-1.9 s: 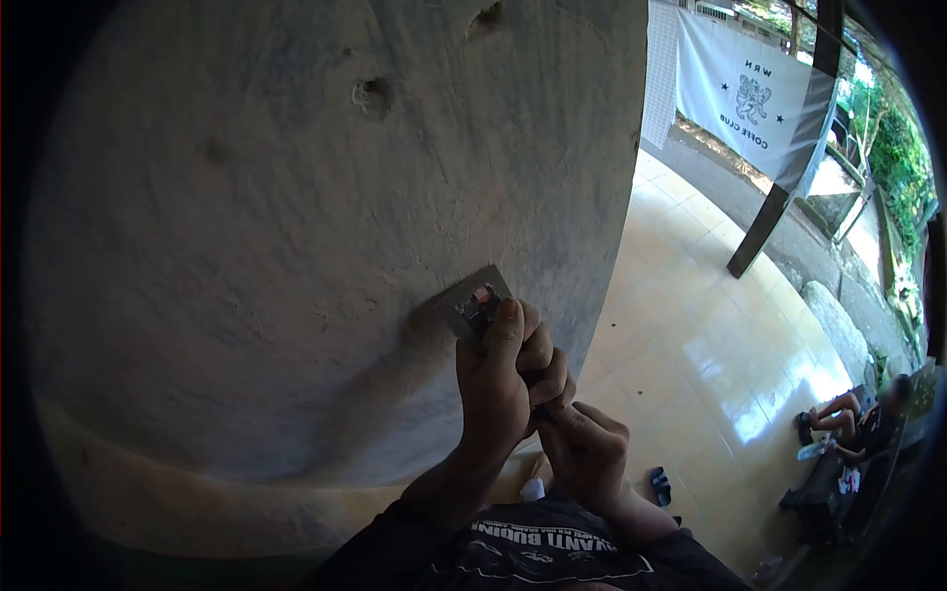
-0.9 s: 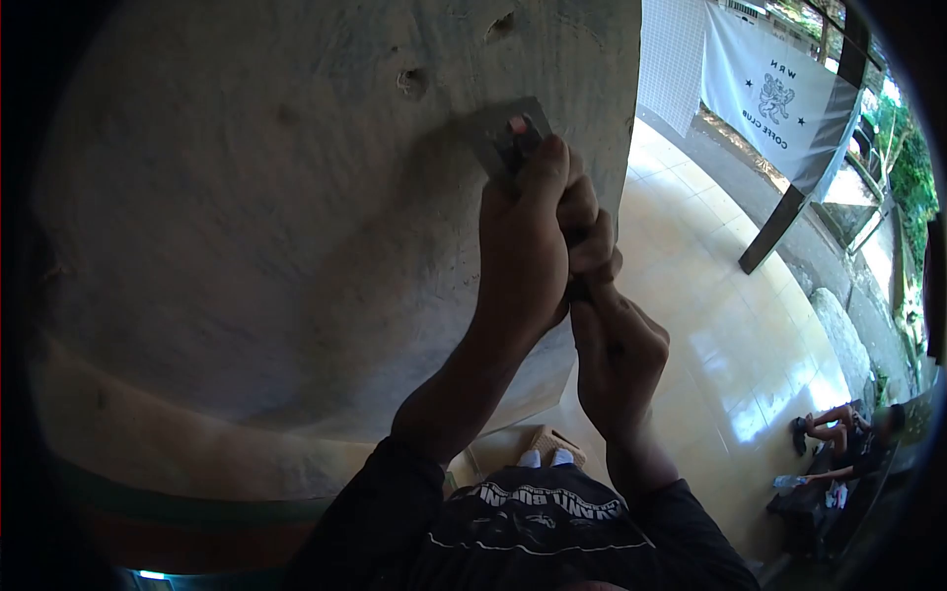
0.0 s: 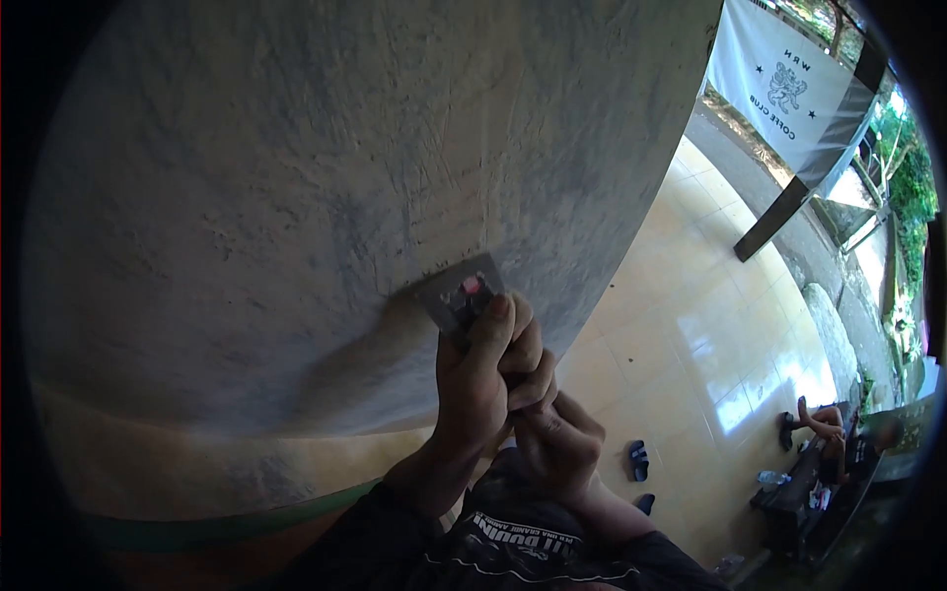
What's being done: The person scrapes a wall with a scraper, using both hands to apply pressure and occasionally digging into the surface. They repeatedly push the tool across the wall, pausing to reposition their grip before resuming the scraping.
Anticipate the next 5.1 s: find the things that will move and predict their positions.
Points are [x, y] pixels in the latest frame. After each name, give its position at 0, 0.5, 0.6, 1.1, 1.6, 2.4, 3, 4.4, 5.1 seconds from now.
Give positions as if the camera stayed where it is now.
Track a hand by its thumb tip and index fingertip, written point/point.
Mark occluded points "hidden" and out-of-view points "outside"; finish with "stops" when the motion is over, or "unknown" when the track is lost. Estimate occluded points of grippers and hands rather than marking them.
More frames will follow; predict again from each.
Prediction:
metal scraper with black and orange handle: [472, 307] [478, 295] [473, 300] [478, 294] [484, 286] [482, 298] [471, 301] [480, 284] [480, 268]
left hand: [493, 292]/[508, 344] [508, 280]/[514, 335] [502, 278]/[509, 332] [507, 288]/[516, 341] [520, 270]/[524, 328] [511, 281]/[513, 333] [497, 282]/[505, 337] [512, 260]/[522, 318] [517, 256]/[522, 320]
right hand: [515, 416]/[514, 395] [527, 412]/[520, 395] [527, 413]/[518, 393] [531, 416]/[523, 388] [536, 411]/[530, 380] [520, 416]/[515, 387] [519, 423]/[512, 392] [532, 421]/[527, 388] [536, 415]/[530, 380]

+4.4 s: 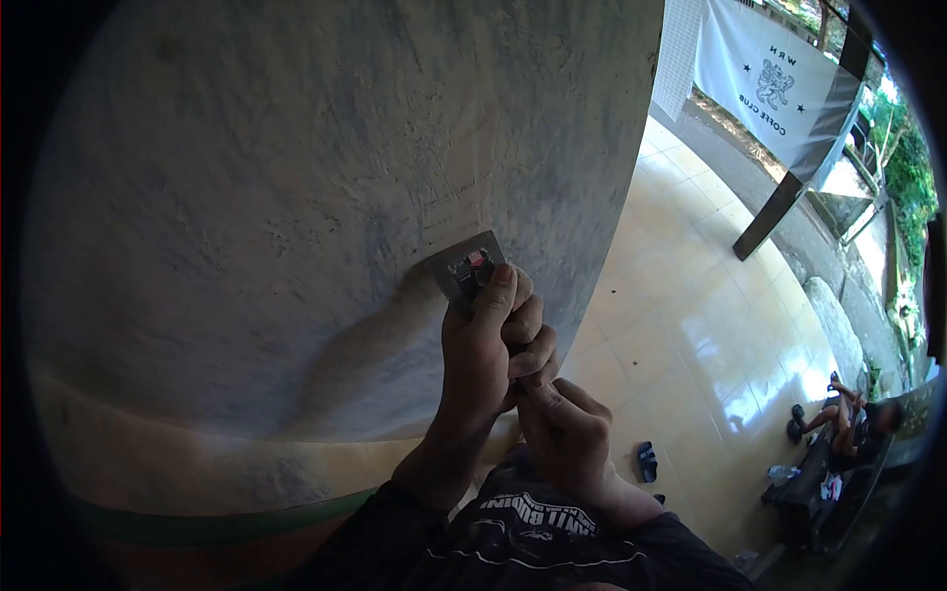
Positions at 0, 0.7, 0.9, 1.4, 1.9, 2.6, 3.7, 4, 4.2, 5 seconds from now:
metal scraper with black and orange handle: [476, 281] [476, 267] [475, 283] [475, 266] [470, 274] [475, 252] [464, 244] [465, 252] [465, 220] [459, 258]
left hand: [501, 257]/[511, 305] [504, 254]/[511, 306] [498, 262]/[509, 308] [501, 246]/[508, 301] [496, 253]/[507, 302] [504, 235]/[513, 288] [495, 216]/[493, 279] [491, 221]/[495, 285] [490, 192]/[496, 259] [486, 235]/[491, 291]
right hand: [527, 402]/[521, 370] [531, 396]/[523, 364] [527, 400]/[517, 370] [530, 391]/[521, 360] [527, 392]/[515, 359] [526, 382]/[519, 344] [524, 379]/[512, 345] [521, 387]/[506, 354] [525, 381]/[512, 346] [519, 405]/[507, 367]

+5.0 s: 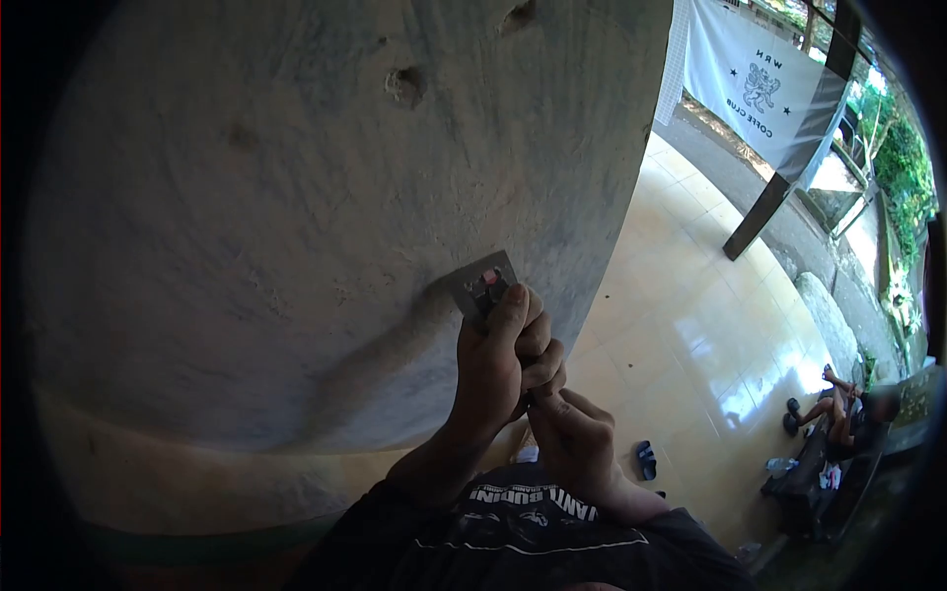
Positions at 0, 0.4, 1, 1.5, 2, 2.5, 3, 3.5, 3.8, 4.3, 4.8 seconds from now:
metal scraper with black and orange handle: [490, 297] [494, 292] [520, 335] [484, 386] [512, 327] [517, 312] [503, 293] [490, 298] [493, 295] [500, 274] [501, 272]
left hand: [516, 282]/[522, 327] [520, 272]/[526, 319] [483, 308]/[557, 307] [458, 396]/[495, 367] [533, 328]/[552, 343] [549, 301]/[559, 332] [539, 286]/[547, 321] unknown
right hand: [540, 412]/[530, 382] [544, 406]/[535, 375] [547, 402]/[561, 347] [521, 434]/[519, 395] [562, 401]/[550, 376] [573, 379]/[559, 384] [557, 378]/[548, 351] [557, 393]/[551, 350] [556, 394]/[549, 360] [554, 387]/[556, 342] [550, 400]/[560, 342]

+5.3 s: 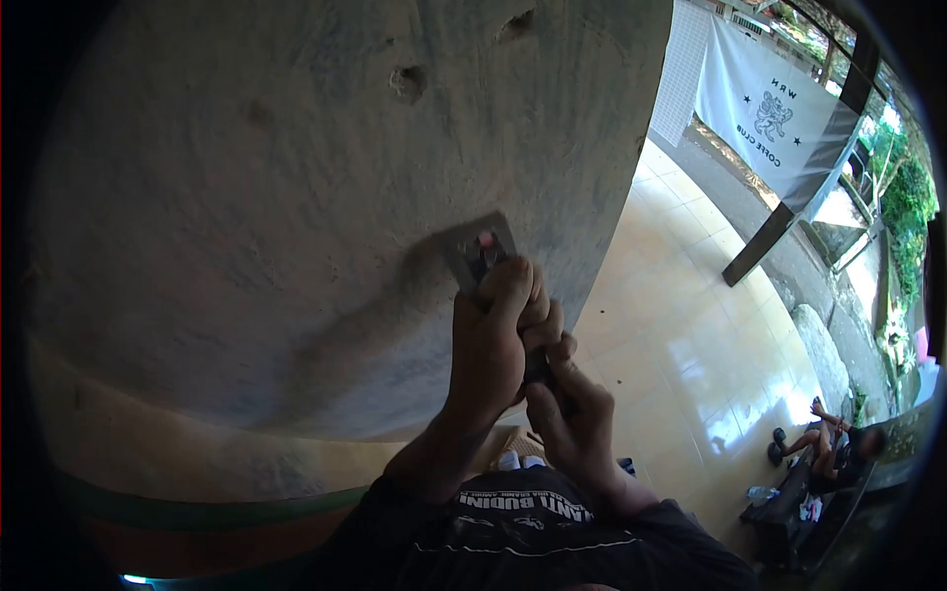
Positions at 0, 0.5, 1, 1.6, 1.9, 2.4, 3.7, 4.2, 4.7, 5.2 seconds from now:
metal scraper with black and orange handle: [488, 260] [494, 263] [486, 269] [487, 275] [486, 272] [491, 236] [531, 352] [499, 367] [471, 315] [472, 301]
left hand: [524, 260]/[529, 297] [533, 262]/[538, 301] [522, 261]/[528, 301] [525, 269]/[528, 307] [528, 267]/[530, 306] [532, 230]/[533, 279] [448, 364]/[472, 361] [494, 429]/[478, 398] [493, 405]/[490, 397] [517, 396]/[507, 395]
right hand: [530, 392]/[541, 344] [544, 391]/[554, 339] [533, 390]/[541, 344] [530, 399]/[543, 348] [527, 402]/[539, 354] [527, 382]/[537, 335] [535, 415]/[523, 383] [508, 409]/[487, 407] [432, 425]/[448, 401] [437, 376]/[445, 369]

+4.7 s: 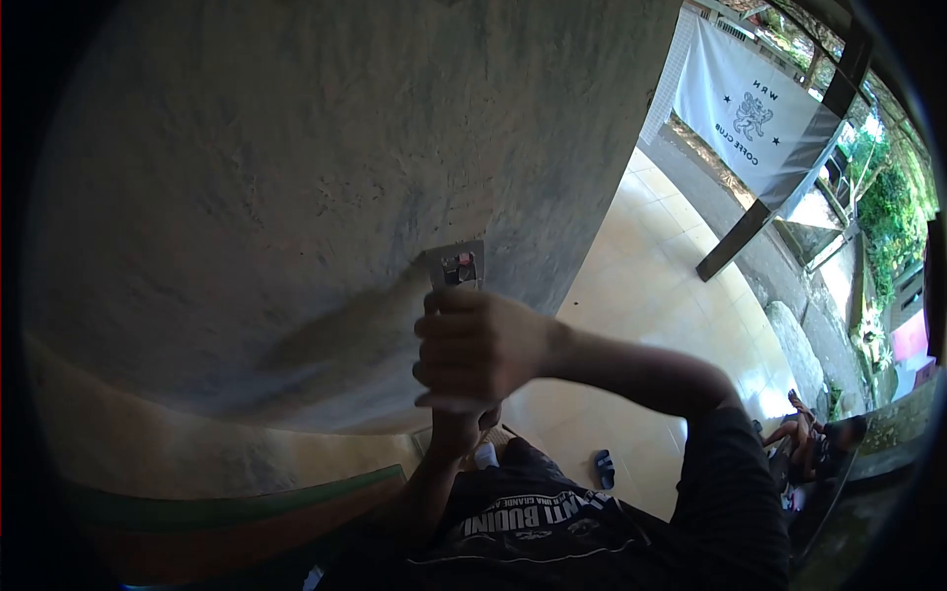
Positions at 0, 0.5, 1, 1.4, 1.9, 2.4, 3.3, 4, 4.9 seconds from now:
metal scraper with black and orange handle: [460, 279] [461, 265] [461, 266] [457, 267] [457, 256] [454, 250] [465, 300] [464, 302] [461, 291]
left hand: [480, 382]/[477, 374] [509, 369]/[499, 368] [504, 372]/[491, 355] [518, 373]/[504, 360] [520, 370]/[503, 353] [525, 371]/[519, 367] [482, 377]/[496, 352] [500, 379]/[465, 345] [490, 371]/[497, 351]
right hand: [423, 397]/[439, 368] [425, 344]/[434, 336] [435, 346]/[428, 339] [441, 353]/[428, 342] [432, 348]/[445, 336] [431, 344]/[432, 337] [471, 305]/[446, 302] [472, 302]/[453, 310] [468, 298]/[451, 311]

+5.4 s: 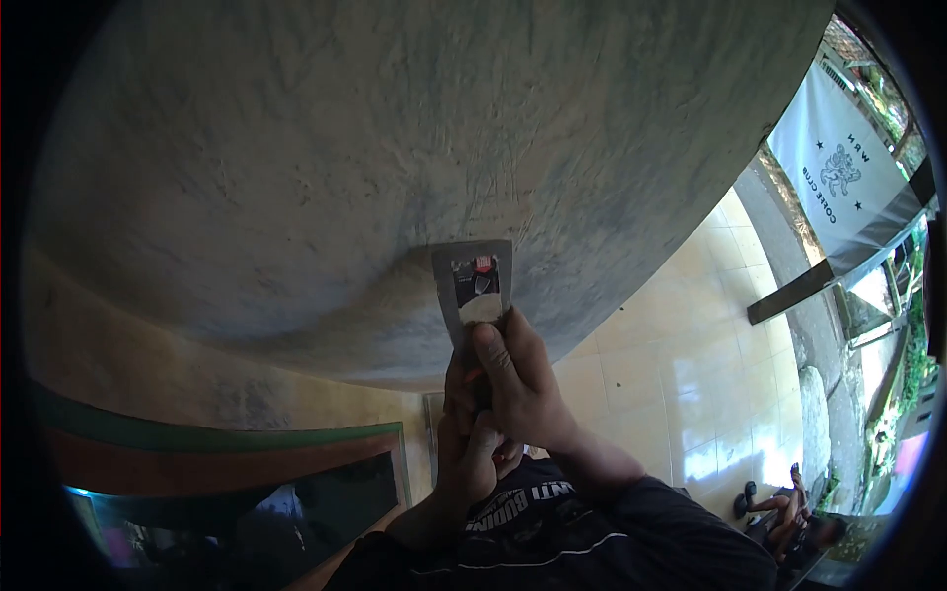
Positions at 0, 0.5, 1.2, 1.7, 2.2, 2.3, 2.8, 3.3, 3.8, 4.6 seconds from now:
metal scraper with black and orange handle: [478, 312] [481, 291] [481, 267] [475, 287] [474, 291] [476, 267] [475, 269] [465, 282] [463, 287] [533, 314]
left hand: [494, 406]/[484, 358] [497, 402]/[510, 373] [490, 398]/[508, 370] [487, 412]/[510, 368] [478, 410]/[500, 399] [485, 409]/[510, 390] [485, 413]/[489, 350] [472, 407]/[474, 348] [466, 397]/[500, 397] [520, 411]/[523, 368]
right hand: [483, 321]/[462, 327] [488, 313]/[467, 327] [489, 297]/[462, 308] [485, 309]/[466, 325] [475, 315]/[463, 334] [482, 300]/[466, 321] [476, 301]/[460, 322] [475, 297]/[451, 316] [476, 309]/[458, 324] [534, 326]/[517, 337]

